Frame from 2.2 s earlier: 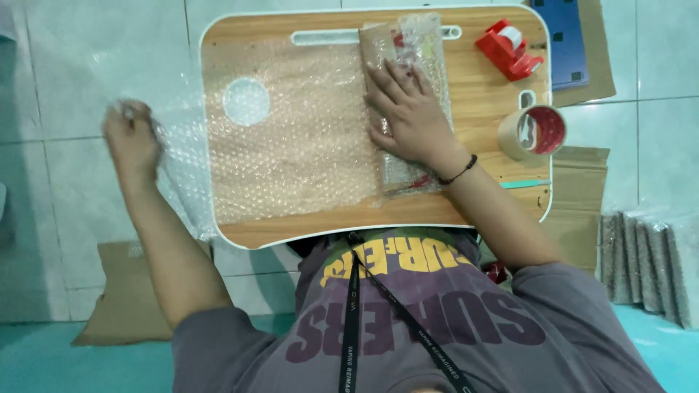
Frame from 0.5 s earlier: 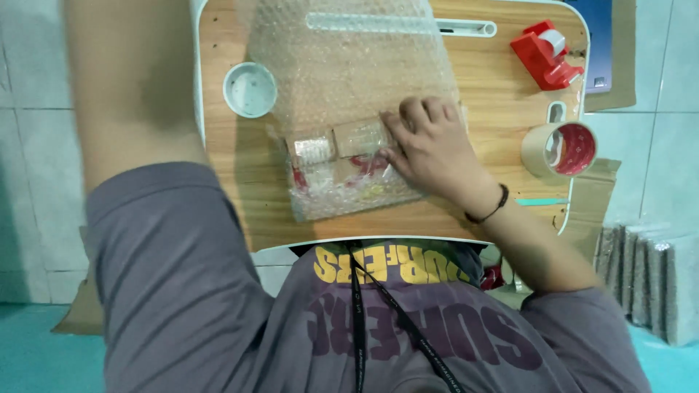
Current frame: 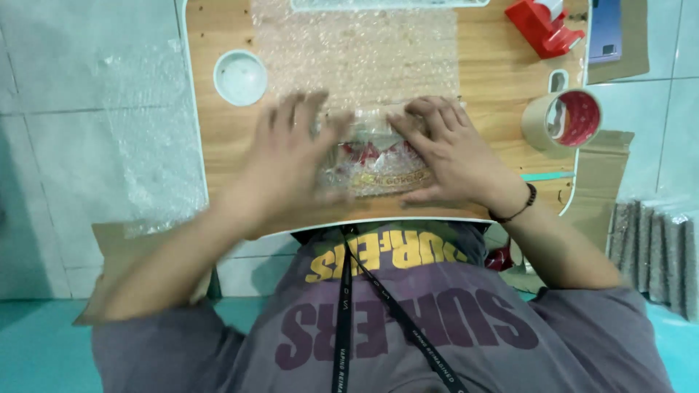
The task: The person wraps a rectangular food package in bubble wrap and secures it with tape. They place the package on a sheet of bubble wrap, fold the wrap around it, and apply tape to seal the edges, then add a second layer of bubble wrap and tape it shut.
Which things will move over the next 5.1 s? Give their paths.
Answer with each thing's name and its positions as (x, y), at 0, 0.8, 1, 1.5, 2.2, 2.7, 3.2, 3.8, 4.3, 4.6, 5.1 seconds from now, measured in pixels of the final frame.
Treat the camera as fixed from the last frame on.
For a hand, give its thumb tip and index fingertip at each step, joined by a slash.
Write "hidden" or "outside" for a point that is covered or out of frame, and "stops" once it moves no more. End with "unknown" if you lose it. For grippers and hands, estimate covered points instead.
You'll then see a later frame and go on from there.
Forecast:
left hand: (344, 200)/(349, 116) (385, 211)/(383, 126) (382, 201)/(386, 124) (375, 201)/(389, 125) (377, 199)/(369, 120) (354, 206)/(337, 131) (338, 207)/(333, 140) (341, 215)/(338, 151) (406, 202)/(397, 127) (393, 212)/(399, 132) (393, 211)/(390, 134)
right hand: (399, 204)/(392, 120) (338, 71)/(313, 33) (324, 67)/(310, 16) (333, 63)/(320, 15) (416, 93)/(414, 76) (413, 208)/(406, 123) (413, 206)/(410, 131) (403, 211)/(414, 139) (356, 80)/(339, 35) (358, 81)/(341, 36) (375, 87)/(370, 41)

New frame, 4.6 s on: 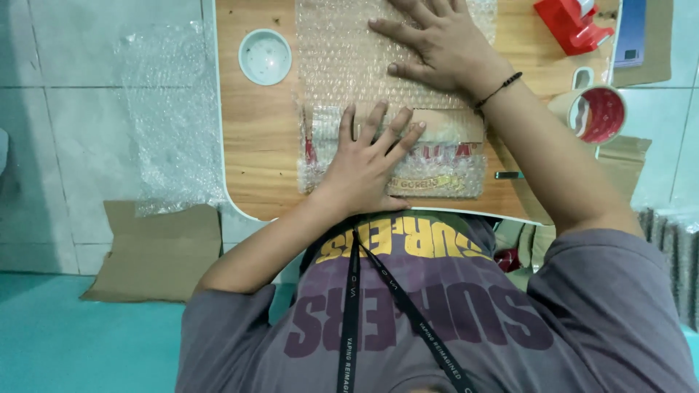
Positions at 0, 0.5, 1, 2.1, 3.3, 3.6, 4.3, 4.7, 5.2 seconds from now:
rectangular cardboard food package: (394, 153) (395, 156) (392, 159) (406, 57) (399, 58) (400, 61) (398, 115) (398, 159) (400, 163)
long bubble wrap sheet: (393, 79) (394, 80) (392, 84) (406, 55) (398, 44) (399, 46) (395, 72) (395, 96) (395, 106)
left hand: (408, 205)/(421, 124) (409, 204)/(411, 125) (371, 214)/(383, 143) (358, 53)/outside (349, 87)/(369, 49) (354, 91)/(371, 53) (359, 139)/(371, 115) (360, 194)/(372, 155) (365, 186)/(378, 159)
right hand: (383, 69)/(370, 23) (402, 75)/(400, 27) (432, 210)/(423, 134) (471, 21)/(476, 6) (434, 109)/(432, 41) (438, 112)/(432, 41) (444, 163)/(430, 102) (456, 198)/(436, 144) (441, 205)/(429, 149)

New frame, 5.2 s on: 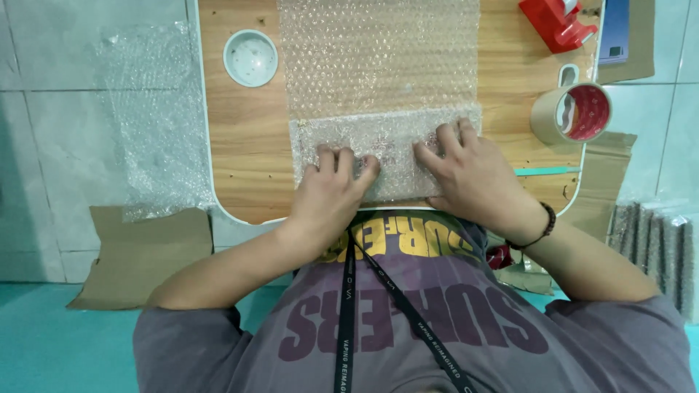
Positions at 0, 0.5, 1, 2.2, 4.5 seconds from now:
rectangular cardboard food package: (390, 156) (390, 157) (386, 158) (383, 149) (378, 52)
long bubble wrap sheet: (383, 98) (384, 99) (382, 98) (380, 93) (378, 50)
left hand: (355, 180)/(368, 153) (349, 180)/(369, 150) (357, 115)/(355, 82) (425, 151)/(414, 98) (317, 30)/outside
right hand: (432, 198)/(419, 142) (420, 135)/(416, 95) (405, 67)/(406, 21) (371, 49)/(354, 9) (426, 8)/outside

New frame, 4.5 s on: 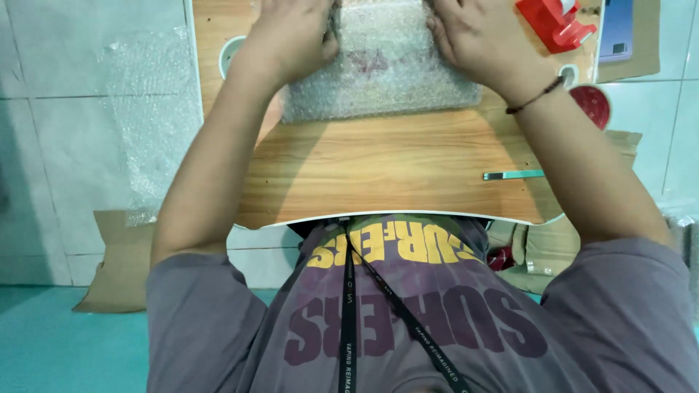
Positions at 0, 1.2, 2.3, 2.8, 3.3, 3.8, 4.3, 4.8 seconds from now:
rectangular cardboard food package: (382, 60) (381, 61) (387, 130) (400, 46) (384, 26) (417, 14) (385, 69) (383, 72)
long bubble wrap sheet: (382, 58) (380, 44) (385, 96) (400, 46) (384, 26) (417, 14) (385, 69) (383, 72)
left hand: (320, 39)/(329, 7) (381, 111)/(361, 30) (347, 176)/(357, 127) (346, 45)/(333, 23) (384, 69)/outside (351, 32)/outside (353, 36)/outside (388, 131)/(400, 67)
right hand: (430, 15)/outside (394, 64)/(397, 11) (433, 180)/(423, 116) unknown

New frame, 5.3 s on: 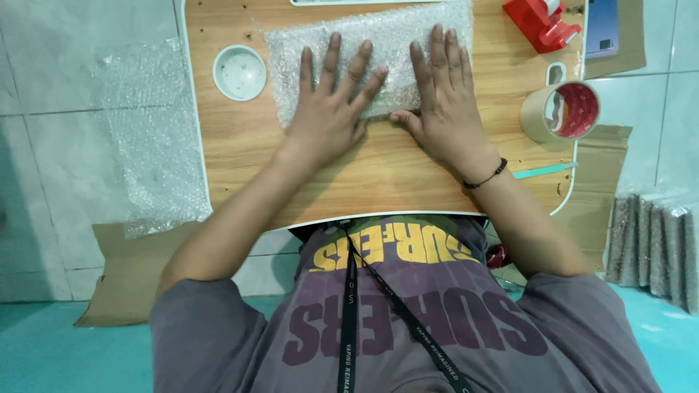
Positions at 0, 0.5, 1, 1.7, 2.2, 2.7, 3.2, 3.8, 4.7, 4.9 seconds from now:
rectangular cardboard food package: (370, 64) (374, 62) (376, 60) (371, 57) (380, 69) (374, 68) (384, 57) stops
long bubble wrap sheet: (370, 64) (374, 62) (376, 60) (371, 57) (380, 69) (374, 68) (384, 57) stops
red tape dispenser: (541, 22) (541, 22) (541, 22) (541, 22) (541, 22) (541, 22) (541, 22) (436, 145) (399, 156) (400, 155)
left hand: (377, 116)/(386, 61) (381, 112)/(394, 68) (375, 109)/(392, 66) (372, 107)/(390, 67) (372, 123)/(388, 95) (375, 122)/(386, 104) (392, 122)/(394, 107) (395, 177)/(370, 130) (384, 174)/(382, 143) (385, 172)/(382, 143)
right hand: (382, 112)/(415, 43) (391, 109)/(403, 58) (399, 108)/(403, 56) (400, 105)/(404, 65) (399, 121)/(404, 83) (405, 136)/(409, 101) (554, 56)/outside (465, 162)/(459, 121) (413, 149)/(433, 151) (409, 154)/(432, 158)

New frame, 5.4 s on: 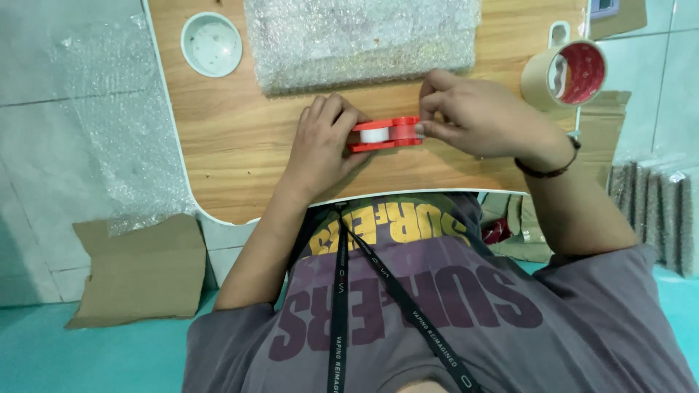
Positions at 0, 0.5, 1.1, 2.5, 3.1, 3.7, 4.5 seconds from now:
strip of clear tape: (411, 131) (427, 131) (423, 130) (472, 44) (483, 31) (457, 20) (449, 28)
left hand: (366, 152)/(363, 121) (367, 151)/(365, 122) (363, 151)/(362, 121) (480, 21)/(474, 18) (481, 16)/(479, 16) (449, 8)/(447, 5) (426, 39)/outside
right hand: (425, 127)/(438, 126) (432, 132)/(448, 139) (420, 137)/(435, 130) (449, 110)/(466, 79) (479, 39)/(486, 46) (463, 31)/(467, 25) (459, 37)/(462, 32)

